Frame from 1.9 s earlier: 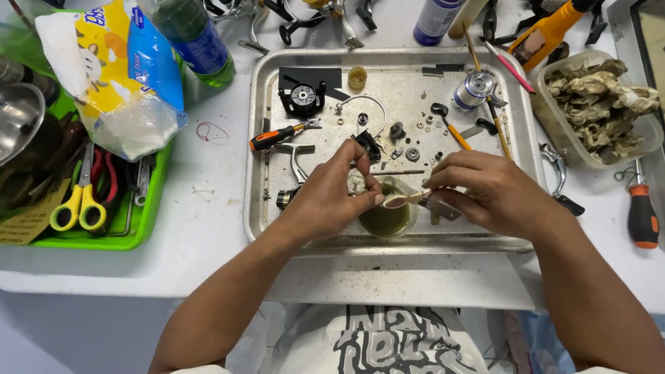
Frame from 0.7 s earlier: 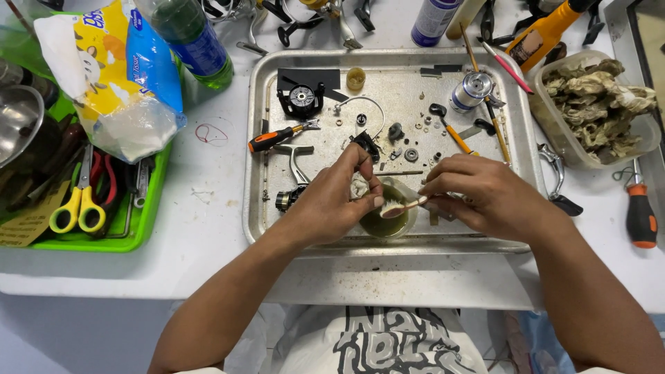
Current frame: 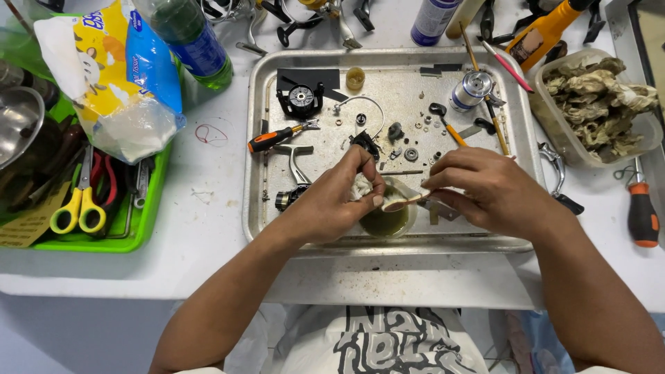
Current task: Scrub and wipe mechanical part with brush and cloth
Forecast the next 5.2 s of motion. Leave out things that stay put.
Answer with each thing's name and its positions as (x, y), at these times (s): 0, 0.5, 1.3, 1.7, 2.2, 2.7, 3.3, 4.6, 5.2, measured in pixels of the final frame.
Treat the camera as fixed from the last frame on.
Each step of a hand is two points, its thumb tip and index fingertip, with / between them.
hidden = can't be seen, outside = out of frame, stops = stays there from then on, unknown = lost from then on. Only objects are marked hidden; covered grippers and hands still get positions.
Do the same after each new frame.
toothbrush: (418, 198) (413, 202) (418, 196) (420, 199) (418, 181) (429, 168) (427, 168) (417, 201) (416, 200)
small metal bearing: (384, 197) (382, 195) (385, 196) (383, 193) (397, 205) (397, 197) (396, 196) (372, 199) (375, 204)
left hand: (384, 199)/(376, 184) (381, 196)/(371, 180) (384, 198)/(374, 181) (381, 197)/(370, 177) (394, 206)/(383, 183) (393, 205)/(383, 178) (390, 203)/(379, 176) (369, 198)/(368, 177) (378, 203)/(374, 181)
right hand: (432, 197)/(425, 190) (425, 203)/(422, 196) (437, 196)/(429, 188) (439, 202)/(429, 197) (400, 208)/(405, 205) (405, 199)/(405, 196) (403, 201)/(406, 198) (429, 201)/(431, 195) (429, 198)/(431, 194)

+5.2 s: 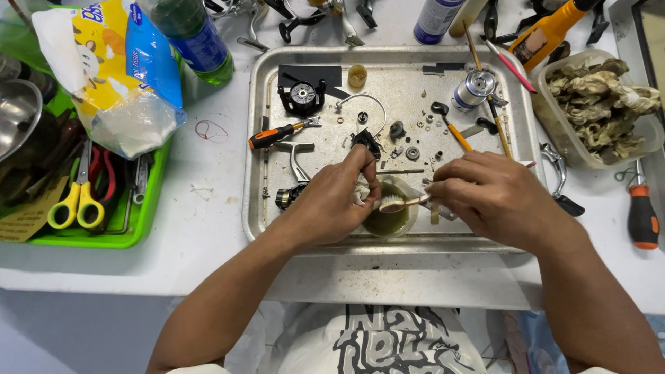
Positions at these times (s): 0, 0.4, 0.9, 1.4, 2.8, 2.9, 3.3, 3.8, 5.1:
toothbrush: (418, 201) (418, 200) (414, 203) (414, 202) (423, 197) (430, 182) (420, 192) (416, 226) (416, 200)
small metal bearing: (376, 204) (376, 203) (377, 205) (377, 205) (385, 197) (389, 196) (394, 198) (394, 198) (377, 204)
left hand: (379, 204)/(375, 181) (377, 204)/(373, 181) (377, 205)/(373, 183) (379, 203)/(372, 185) (380, 199)/(370, 179) (382, 198)/(376, 178) (392, 203)/(383, 183) (387, 200)/(373, 176) (378, 200)/(374, 179)
right hand: (431, 199)/(432, 195) (429, 198)/(430, 195) (422, 200)/(420, 196) (423, 204)/(421, 197) (441, 202)/(432, 194) (444, 192)/(434, 181) (410, 203)/(410, 198) (405, 210)/(410, 204) (432, 193)/(431, 193)

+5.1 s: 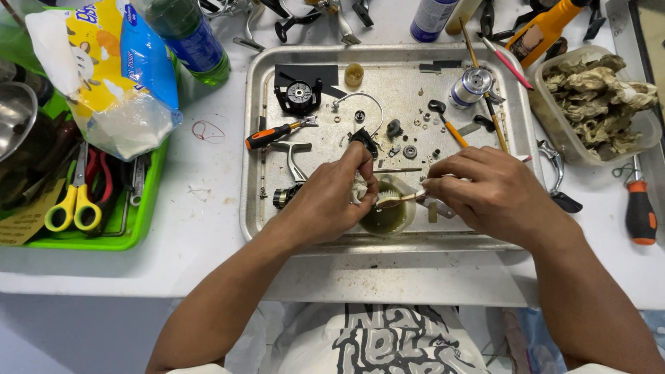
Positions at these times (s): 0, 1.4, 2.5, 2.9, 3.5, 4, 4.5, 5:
toothbrush: (414, 196) (426, 187) (431, 179) (429, 173) (429, 169) (415, 193) (417, 196) (411, 175)
crumpled white cloth: (359, 190) (355, 183) (362, 187) (365, 189) (356, 181) (350, 177) (350, 178) (360, 186)
small metal bearing: (375, 201) (383, 201) (391, 207) (395, 203) (385, 195) (376, 191) (377, 190) (389, 198)
left hand: (376, 197)/(372, 176) (377, 201)/(366, 178) (383, 207)/(376, 182) (390, 210)/(380, 179) (377, 198)/(367, 169) (370, 191)/(360, 167) (373, 190)/(360, 167) (377, 201)/(372, 176)
right hand: (430, 190)/(428, 189) (442, 193)/(442, 183) (414, 205)/(409, 201) (399, 202)/(403, 203) (417, 195)/(419, 184) (433, 194)/(427, 187) (434, 201)/(427, 193) (399, 201)/(404, 197)

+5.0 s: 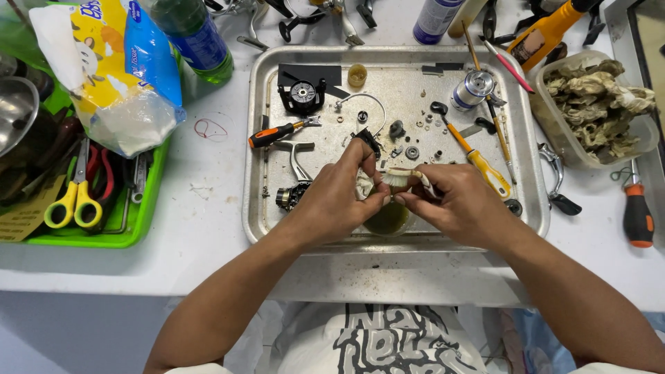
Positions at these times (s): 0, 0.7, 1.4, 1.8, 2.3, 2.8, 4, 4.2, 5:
toothbrush: (414, 176) (379, 202) (454, 155) (440, 165) (452, 173) (443, 177) (453, 173) (466, 163) (435, 172)
crumpled white cloth: (364, 185) (307, 143) (378, 177) (394, 189) stops
small metal bearing: (392, 197) (400, 189) (409, 179) (407, 176) (404, 183) (400, 191) (406, 180) (411, 181) hidden
left hand: (380, 200)/(376, 176) (320, 159)/(316, 124) (382, 195)/(386, 137) (386, 202)/(401, 153) (385, 186)/(388, 177) (388, 184)/(396, 174) (393, 202)/(396, 142) (393, 198)/(397, 146) (392, 185)/(392, 175)
right hand: (402, 200)/(407, 197) (398, 209)/(401, 208) (411, 184)/(415, 174) (412, 176)/(419, 171) (419, 180)/(410, 169) (400, 191)/(403, 172) (412, 183)/(413, 176) (414, 181)/(416, 175) (402, 211)/(405, 184)

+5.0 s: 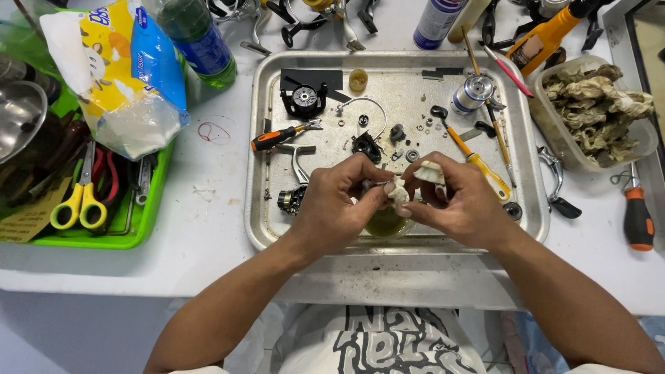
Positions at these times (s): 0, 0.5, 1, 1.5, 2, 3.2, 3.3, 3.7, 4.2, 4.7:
toothbrush: (433, 175) (434, 180) (440, 174) (427, 179) (430, 190) (461, 196) (461, 192) (393, 201) (377, 202) (423, 169)
crumpled white cloth: (395, 191) (393, 194) (394, 197) (396, 192) (391, 190) (389, 185) (385, 182) (339, 155) (324, 158) (345, 186)
small metal bearing: hidden hidden (403, 190) (402, 188) (403, 196) (461, 209) (458, 208) hidden hidden hidden
left hand: (391, 186)/(391, 177) (394, 199)/(399, 171) (393, 202)/(398, 172) (392, 196)/(403, 157) (395, 198)/(393, 151) (379, 190)/(388, 161) (381, 188)/(388, 145) (336, 162)/(342, 110) (324, 166)/(343, 129) (378, 194)/(374, 185)
right hand: (401, 213)/(404, 186) (408, 199)/(414, 208) (406, 191)/(406, 187) (408, 189)/(409, 183) (408, 194)/(402, 184) (472, 225)/(472, 221) (471, 223)/(469, 205) (403, 209)/(402, 198) (392, 211)/(384, 198) (399, 194)/(395, 195)

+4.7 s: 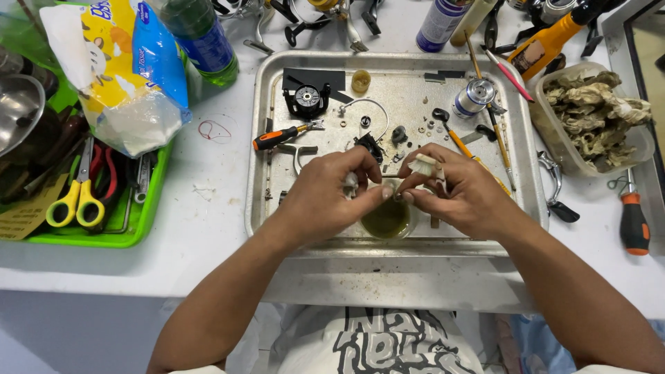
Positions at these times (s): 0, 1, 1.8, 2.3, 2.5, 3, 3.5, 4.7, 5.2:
toothbrush: (429, 168) (427, 162) (424, 163) (418, 172) (433, 171) (433, 177) (413, 196) (422, 196) (422, 194)
crumpled white cloth: (351, 184) (373, 199) (373, 199) (374, 198) (373, 197) (365, 191) (353, 185) stops
tiny metal part: (397, 196) (399, 208) (398, 207) (398, 209) (397, 206) (403, 199) (376, 188) (383, 195) (381, 194)
left hand: (384, 193)/(380, 184) (396, 217)/(394, 207) (395, 214)/(395, 206) (394, 216)/(394, 206) (396, 212)/(394, 204) (393, 201)/(394, 198) (372, 191)/(369, 189) (381, 196)/(376, 195) (379, 195)/(375, 195)
right hand: (405, 193)/(401, 194) (405, 206)/(406, 185) (405, 205)/(415, 190) (408, 211)/(418, 189) (406, 205)/(413, 194) (405, 201)/(413, 208) (445, 203)/(424, 188) (448, 191)/(441, 186) (448, 193)/(441, 186)

